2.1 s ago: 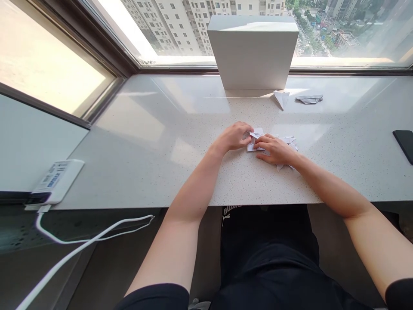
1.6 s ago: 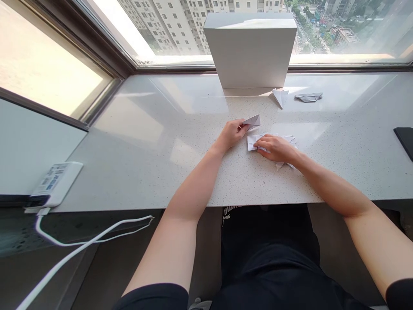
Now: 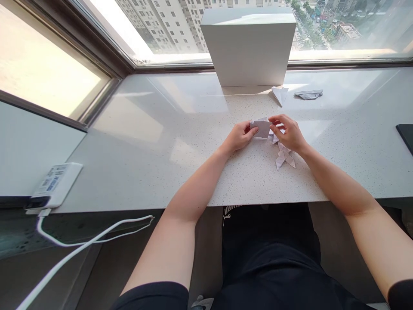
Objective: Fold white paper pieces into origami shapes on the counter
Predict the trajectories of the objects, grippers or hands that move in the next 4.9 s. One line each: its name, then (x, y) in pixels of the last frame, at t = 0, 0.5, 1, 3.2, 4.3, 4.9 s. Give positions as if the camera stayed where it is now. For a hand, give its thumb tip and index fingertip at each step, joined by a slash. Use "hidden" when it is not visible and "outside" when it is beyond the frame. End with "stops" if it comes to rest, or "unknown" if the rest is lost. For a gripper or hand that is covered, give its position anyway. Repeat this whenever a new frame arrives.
folded white paper boat: (261, 129) (255, 122) (255, 122) (254, 122) hidden (268, 130)
folded white paper boat: hidden (287, 136) (289, 135) (288, 129) (270, 130) hidden
left hand: (261, 128)/(257, 132) (256, 120)/(251, 127) (255, 120)/(251, 126) (251, 120)/(250, 126) unknown
right hand: (269, 125)/(267, 123) (281, 140)/(281, 132) (288, 130)/(288, 129) (285, 121)/(293, 128) (269, 130)/(271, 125) (267, 131)/(272, 131)

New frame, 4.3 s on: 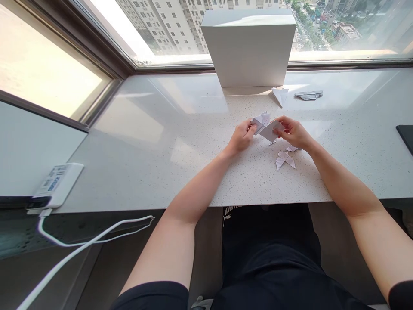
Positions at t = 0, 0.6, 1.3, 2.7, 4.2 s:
folded white paper boat: hidden (268, 131) (267, 132) (267, 131) (315, 110)
right hand: (269, 131)/(271, 126) (267, 132)/(272, 132) (269, 134)/(279, 135) (272, 133)/(276, 137) (319, 111)/(325, 109)

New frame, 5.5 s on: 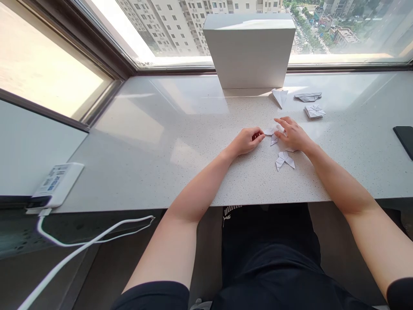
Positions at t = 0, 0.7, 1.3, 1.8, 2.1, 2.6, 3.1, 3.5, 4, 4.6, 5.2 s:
white origami butterfly: (272, 134) (275, 127) (272, 131) (267, 130) (266, 130) (266, 130) (266, 129) (265, 130) (268, 130) (266, 129) (265, 128)
white origami butterfly: (291, 150) (291, 150) (291, 150) (291, 150) (293, 143) (293, 146) (282, 130) (269, 128) hidden hidden hidden
left hand: (264, 136)/(263, 140) (266, 132)/(260, 131) (268, 132)/(267, 134) (265, 130)/(263, 132) (263, 131)/(262, 131) (262, 132)/(262, 131) (263, 132)/(262, 130) (262, 137)/(263, 131) (267, 137)/(264, 133) (261, 130)/(263, 130) (259, 129)/(261, 128)
right hand: (275, 131)/(272, 123) (270, 128)/(279, 127) (264, 136)/(272, 135) (278, 141)/(280, 134) (286, 149)/(287, 139) (293, 154)/(298, 143) (275, 135)/(282, 134) (262, 133)/(267, 135) (264, 132)/(275, 133) (273, 150)/(277, 140) (280, 169)/(279, 155)

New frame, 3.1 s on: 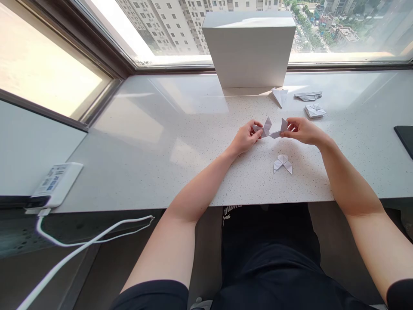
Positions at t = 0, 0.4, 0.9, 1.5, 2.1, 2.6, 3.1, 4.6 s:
white origami butterfly: (280, 129) (268, 127) hidden hidden hidden hidden hidden hidden
white origami butterfly: (283, 164) (283, 164) (283, 164) (283, 164) (283, 164) (282, 162) (274, 146) hidden
right hand: (275, 135)/(281, 134) (262, 132)/(267, 134) (264, 131)/(275, 132) (273, 149)/(277, 139) (279, 168)/(279, 154) (280, 164)/(282, 156) (272, 153)/(273, 146) (264, 141)/(270, 136)

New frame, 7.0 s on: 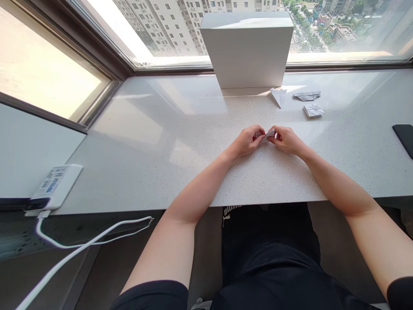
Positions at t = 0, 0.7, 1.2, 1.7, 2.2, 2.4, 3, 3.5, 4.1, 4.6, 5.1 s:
white origami butterfly: (267, 135) (268, 135) (267, 131) (267, 127) (270, 136) (271, 135) (281, 128) (283, 118) stops
left hand: (262, 137)/(264, 138) (264, 137)/(264, 138) (267, 132)/(263, 134) (268, 128)/(261, 128) (263, 133)/(264, 132) (264, 136)/(263, 135) (266, 134)/(263, 133) (266, 134)/(264, 133) (265, 134)/(264, 133) (256, 134)/(258, 129) (257, 137)/(258, 132)
right hand: (266, 138)/(269, 139) (266, 139)/(269, 139) (263, 137)/(269, 136) (265, 131)/(270, 130) (266, 136)/(273, 132) (266, 132)/(277, 128) (281, 123)/(291, 118) (284, 115)/(289, 108) (284, 110)/(290, 107) (266, 142)/(264, 140) (266, 144)/(264, 142)

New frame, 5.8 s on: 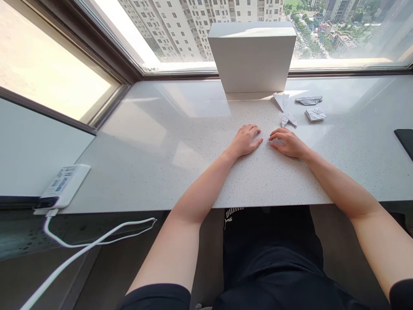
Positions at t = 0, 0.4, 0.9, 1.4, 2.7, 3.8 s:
long flat folded white paper: (309, 101) (309, 101) (304, 101) (296, 97) hidden hidden
left hand: (260, 140)/(261, 135) (261, 139)/(262, 134) (263, 140)/(262, 134) (264, 137)/(262, 134) (267, 135)/(262, 120) (274, 148)/(270, 125)
right hand: (270, 143)/(268, 143) (316, 108)/(320, 104) (305, 100)/(311, 97) (284, 98)/(289, 96) (281, 114)/(284, 110) (281, 160)/(278, 132)

